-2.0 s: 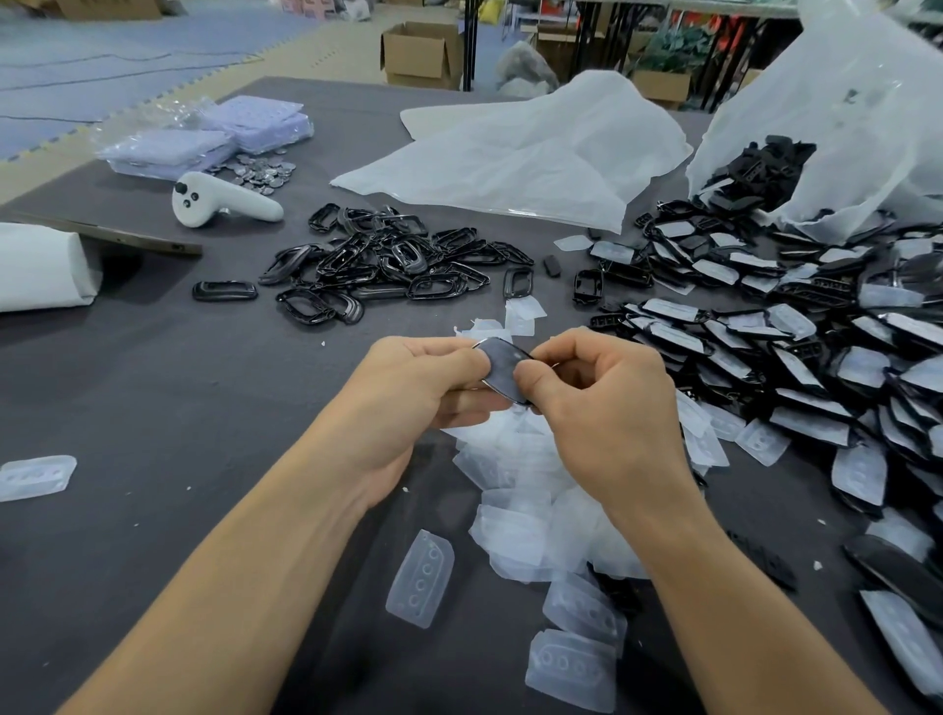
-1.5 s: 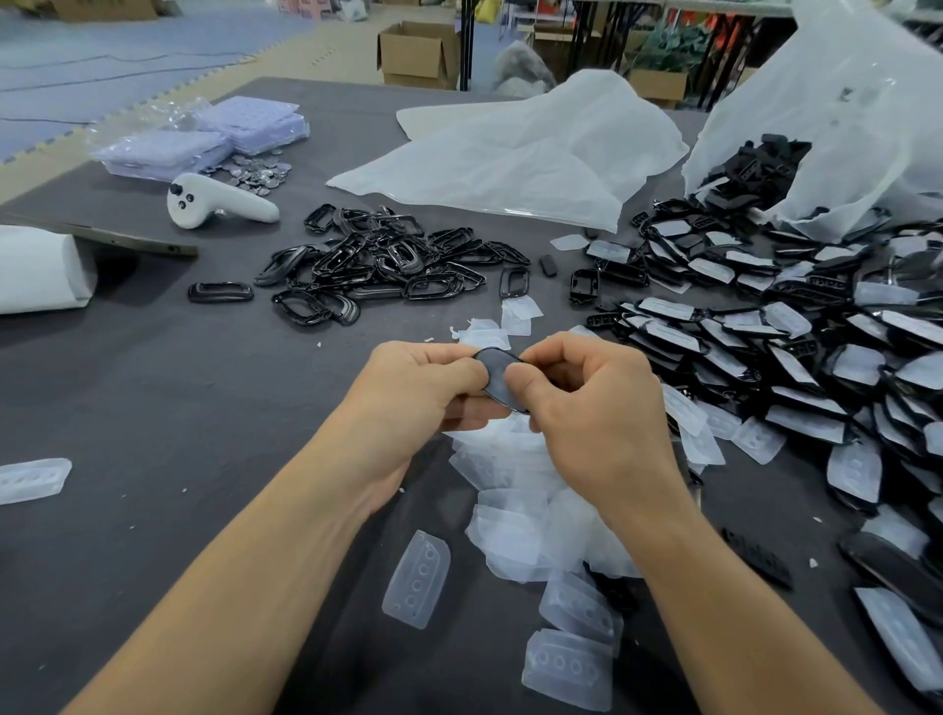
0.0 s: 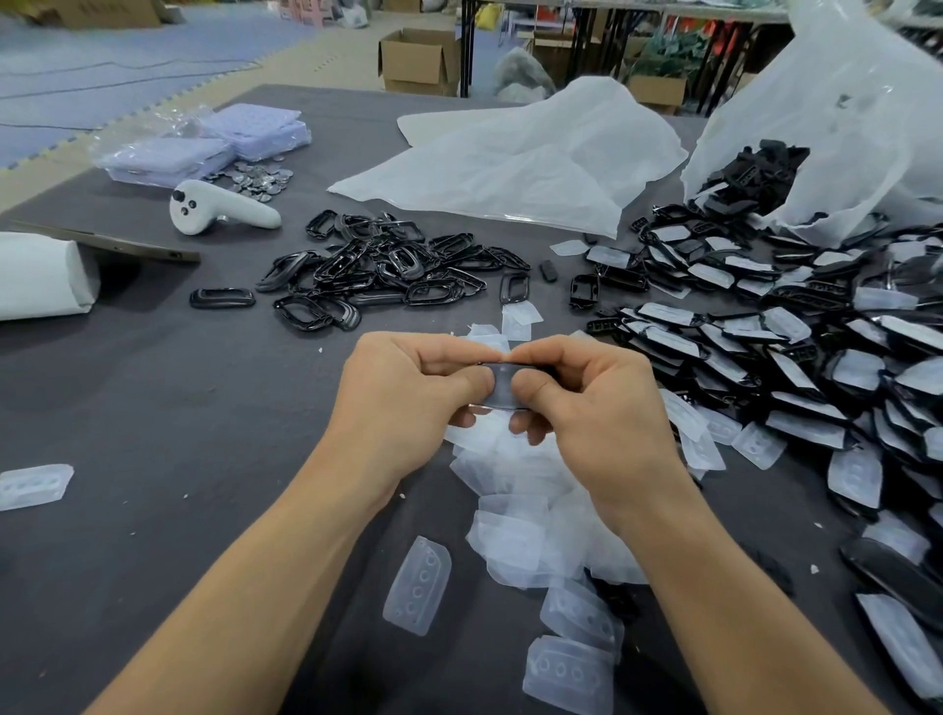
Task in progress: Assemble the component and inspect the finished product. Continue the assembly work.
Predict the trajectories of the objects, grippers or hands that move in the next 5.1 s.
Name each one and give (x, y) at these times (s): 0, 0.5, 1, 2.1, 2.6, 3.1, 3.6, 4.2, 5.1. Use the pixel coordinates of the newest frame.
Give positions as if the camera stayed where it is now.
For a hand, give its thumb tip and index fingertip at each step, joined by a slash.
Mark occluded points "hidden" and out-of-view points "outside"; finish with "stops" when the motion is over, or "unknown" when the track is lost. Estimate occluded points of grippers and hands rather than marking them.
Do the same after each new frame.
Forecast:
glossy black plastic frame: hidden hidden hidden (419, 321) (433, 336) (430, 352) (464, 378) (479, 360) (519, 354)
black button insert: hidden hidden hidden hidden (536, 305) (494, 359) (515, 346) (496, 345) (541, 335)
left hand: (480, 380)/(501, 362) (474, 370)/(484, 359) (394, 341)/(387, 300) (408, 321)/(423, 311) (438, 306)/(430, 339) (416, 332)/(424, 307) (462, 351)/(428, 334) (447, 342)/(475, 339) (503, 379)/(515, 374)
right hand: (519, 380)/(506, 365) (505, 410)/(497, 350) (617, 356)/(652, 293) (595, 332)/(564, 328) (571, 309)/(534, 310) (511, 363)/(494, 331) (542, 349)/(520, 334) (518, 344)/(521, 339) (551, 343)/(549, 319)

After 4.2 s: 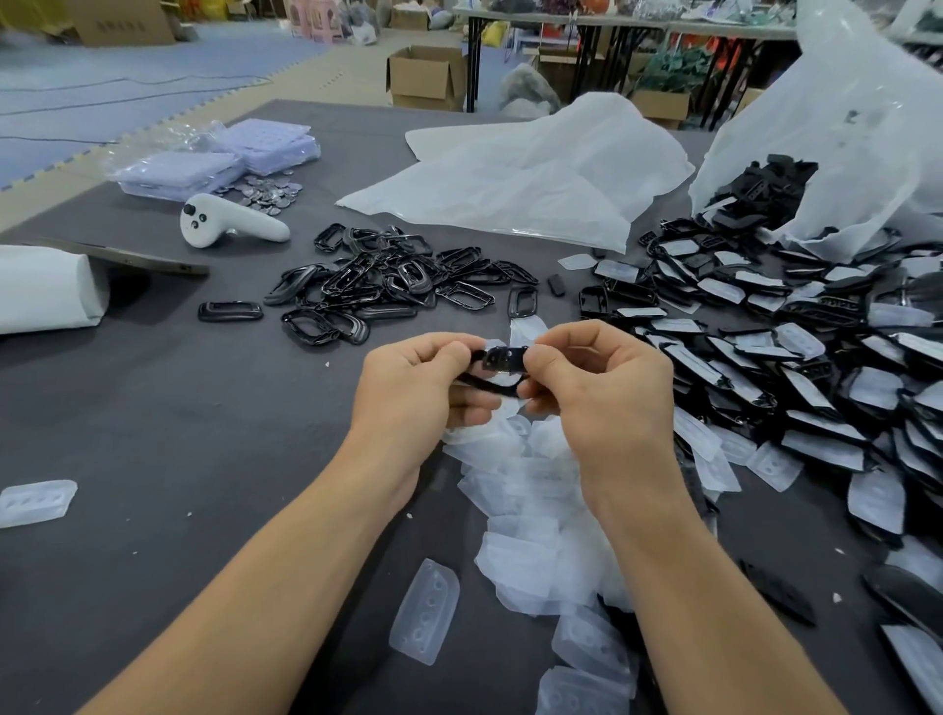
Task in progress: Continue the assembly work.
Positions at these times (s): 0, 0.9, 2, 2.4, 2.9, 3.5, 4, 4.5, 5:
glossy black plastic frame: (489, 374) (530, 368) (514, 382) (524, 369) (523, 371) (516, 361) (489, 359) (428, 349) (425, 351)
black button insert: (507, 360) (552, 349) (521, 375) (529, 364) (523, 371) (516, 361) (489, 359) (428, 349) (425, 351)
left hand: (457, 356)/(485, 353) (513, 393)/(525, 389) (506, 383)/(509, 337) (521, 390)/(522, 342) (497, 364)/(505, 338) (508, 359)/(511, 334) (502, 362)/(532, 364) (430, 341)/(447, 336) (428, 344)/(444, 334)
right hand: (529, 359)/(532, 354) (562, 357)/(560, 334) (539, 350)/(535, 342) (550, 349)/(548, 343) (527, 368)/(523, 358) (527, 368)/(523, 370) (504, 367)/(529, 366) (523, 405)/(498, 395) (481, 414)/(468, 432)

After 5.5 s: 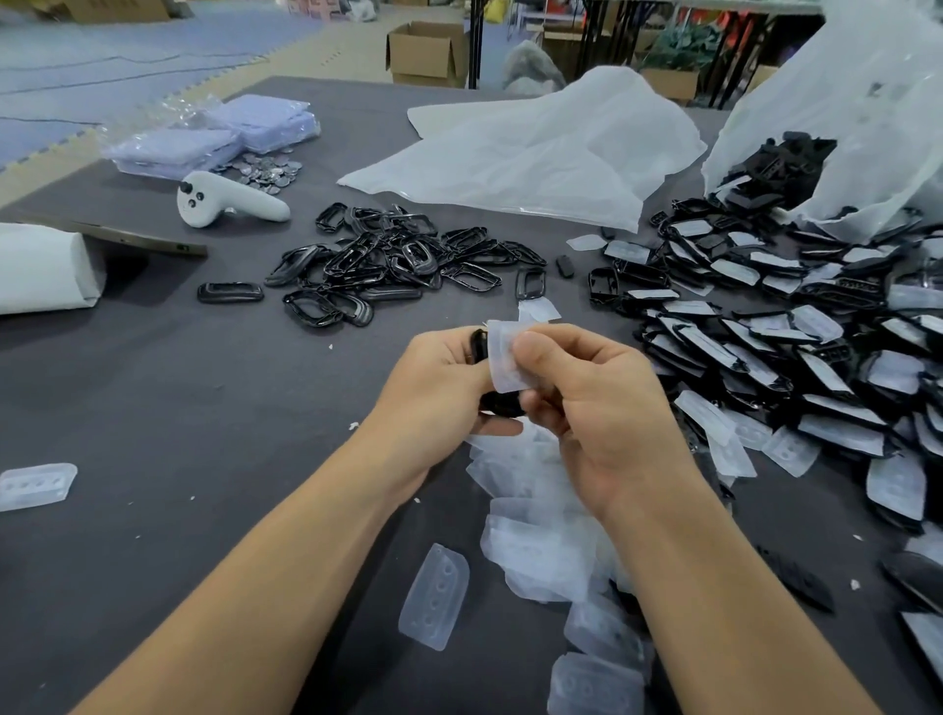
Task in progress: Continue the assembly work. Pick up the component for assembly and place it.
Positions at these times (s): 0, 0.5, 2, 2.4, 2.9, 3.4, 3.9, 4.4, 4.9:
glossy black plastic frame: (497, 373) (504, 371) (507, 364) (507, 365) (508, 350) (502, 352) (513, 367) (511, 356) hidden
left hand: (528, 365)/(544, 357) (491, 424)/(555, 385) (493, 344)/(502, 352) (484, 362)/(507, 358) (482, 345)/(500, 341) (495, 352)/(505, 344) (497, 344)/(516, 357) (474, 324)/(491, 351) (402, 330)/(386, 281)
right hand: (512, 344)/(511, 347) (505, 352)/(510, 351) (511, 355)/(514, 362) (517, 354)/(512, 357) (512, 363)/(514, 336) (526, 357)/(516, 342) (528, 354)/(513, 352) (507, 385)/(514, 342) (569, 359)/(581, 318)

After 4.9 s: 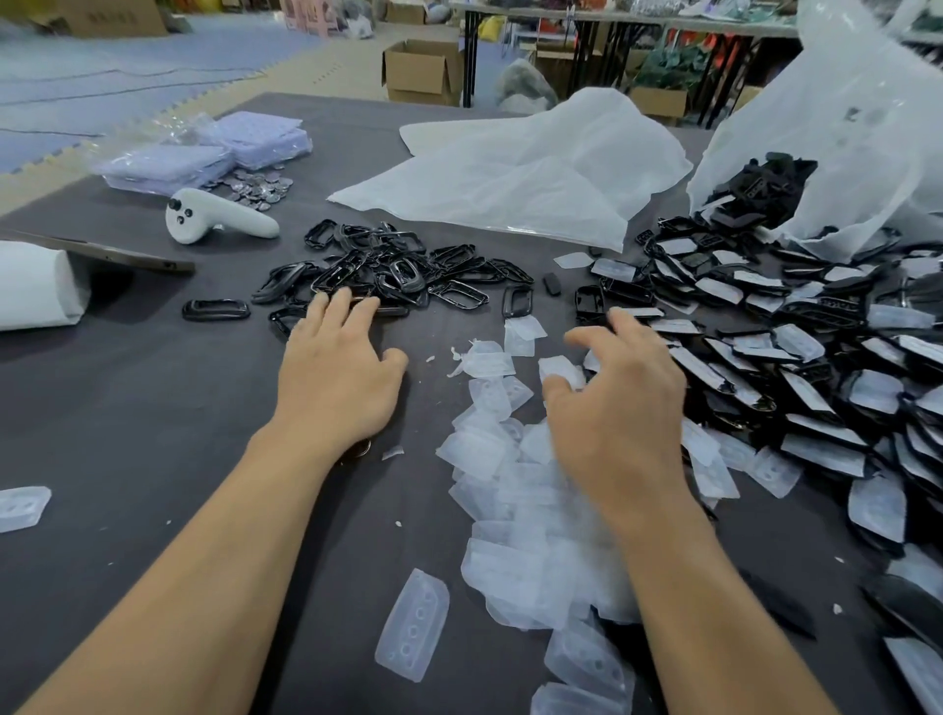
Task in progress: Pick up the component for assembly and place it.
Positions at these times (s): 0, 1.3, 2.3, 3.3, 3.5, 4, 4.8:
glossy black plastic frame: hidden (379, 360) (470, 353) (497, 366) (488, 357) (502, 364) (491, 359)
black button insert: hidden hidden (500, 383) (497, 377) (490, 360) (502, 364) (491, 359)
left hand: (387, 349)/(373, 300) (402, 368)/(396, 337) (466, 381)/(477, 355) (463, 372)/(485, 362) (457, 355)/(478, 342) (471, 365)/(478, 338) (484, 373)/(483, 326)
right hand: (553, 379)/(566, 338) (558, 292)/(546, 286) (518, 381)/(507, 359) (513, 365)/(496, 355) (507, 377)/(495, 348) (504, 375)/(503, 360) (501, 372)/(500, 378)

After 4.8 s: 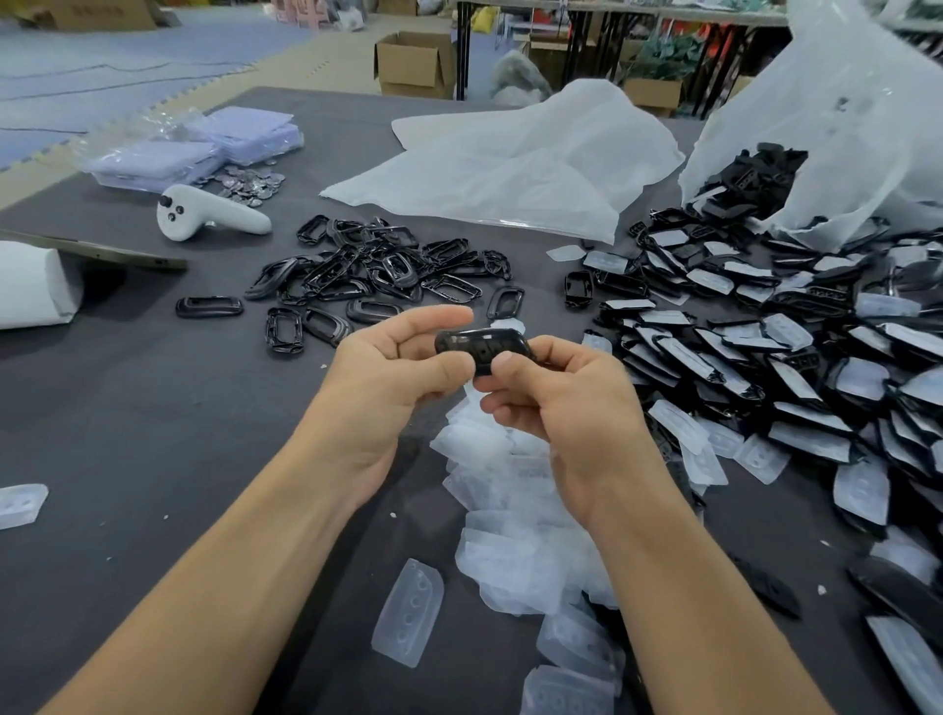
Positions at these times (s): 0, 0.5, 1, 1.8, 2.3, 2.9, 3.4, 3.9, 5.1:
glossy black plastic frame: (483, 351) (471, 360) (489, 365) (400, 321) (430, 335) (458, 348) (506, 353) (516, 355) (512, 374)
black button insert: (483, 351) (471, 360) (489, 365) (403, 320) (433, 335) (461, 346) (495, 354) hidden hidden
translucent silicone sleeve: hidden hidden hidden hidden (506, 349) (485, 371) (514, 356) (521, 355) (512, 370)
left hand: (476, 365)/(475, 319) (447, 366)/(481, 347) (475, 374)/(494, 360) (387, 330)/(390, 315) (422, 344)/(427, 330) (454, 355)/(469, 335) (518, 356)/(517, 339) (522, 386)/(525, 333) (503, 370)/(516, 352)
right hand: (493, 364)/(492, 369) (501, 339)/(487, 354) (512, 350)/(513, 340) (493, 401)/(484, 394) (509, 373)/(490, 337) (496, 350)/(488, 344) (523, 328)/(533, 333) (532, 331)/(536, 344) (521, 359)/(520, 358)

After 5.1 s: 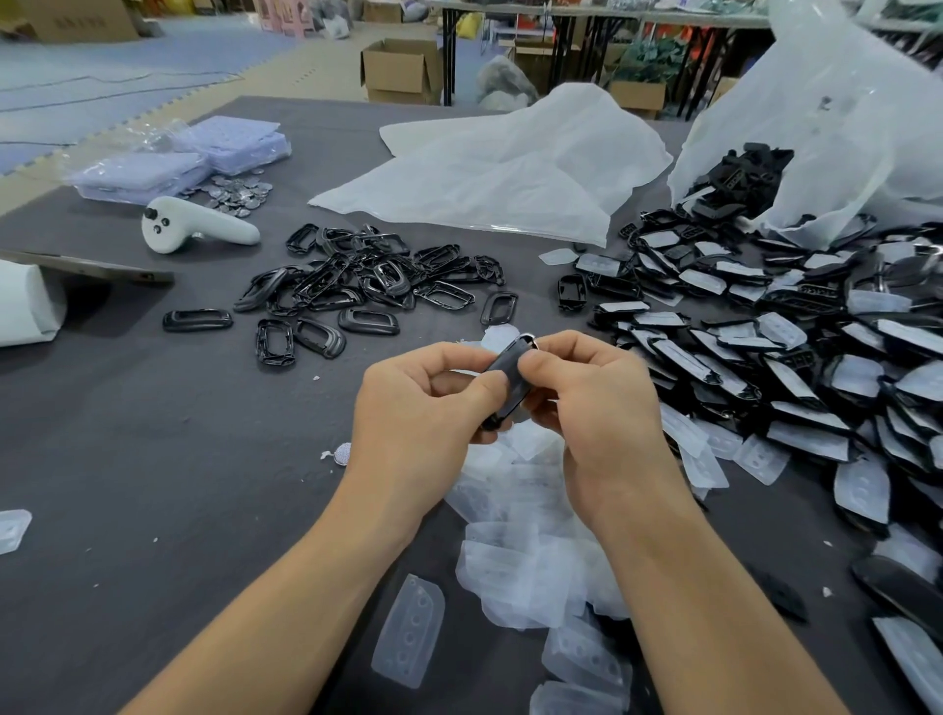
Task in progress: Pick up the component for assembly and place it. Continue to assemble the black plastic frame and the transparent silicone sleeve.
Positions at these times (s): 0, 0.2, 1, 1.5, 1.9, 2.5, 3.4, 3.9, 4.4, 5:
glossy black plastic frame: (508, 382) (504, 393) (482, 383) (480, 365) (490, 372) (489, 377) (486, 382) (484, 377) (551, 383) (625, 389)
translucent silicone sleeve: (508, 377) (504, 388) (482, 382) (480, 364) (487, 371) (486, 377) (483, 380) (478, 377) (548, 380) (625, 384)
glossy black plastic frame: (368, 320) (368, 320) (368, 320) (368, 320) (368, 320) (368, 320) (368, 320) (368, 320) (373, 340) (377, 360)
left hand: (499, 378)/(512, 360) (504, 381)/(507, 379) (475, 365)/(477, 343) (450, 368)/(464, 357) (452, 378)/(472, 369) (463, 388)/(474, 393) (464, 363)/(476, 366) (445, 382)/(456, 373) (399, 359)/(392, 312) (393, 360)/(398, 336)
right hand: (516, 366)/(516, 365) (510, 368)/(508, 371) (497, 386)/(483, 382) (495, 372)/(492, 352) (510, 376)/(495, 357) (506, 368)/(492, 347) (485, 391)/(477, 363) (483, 414)/(469, 353) (598, 374)/(626, 308) (494, 400)/(482, 368)

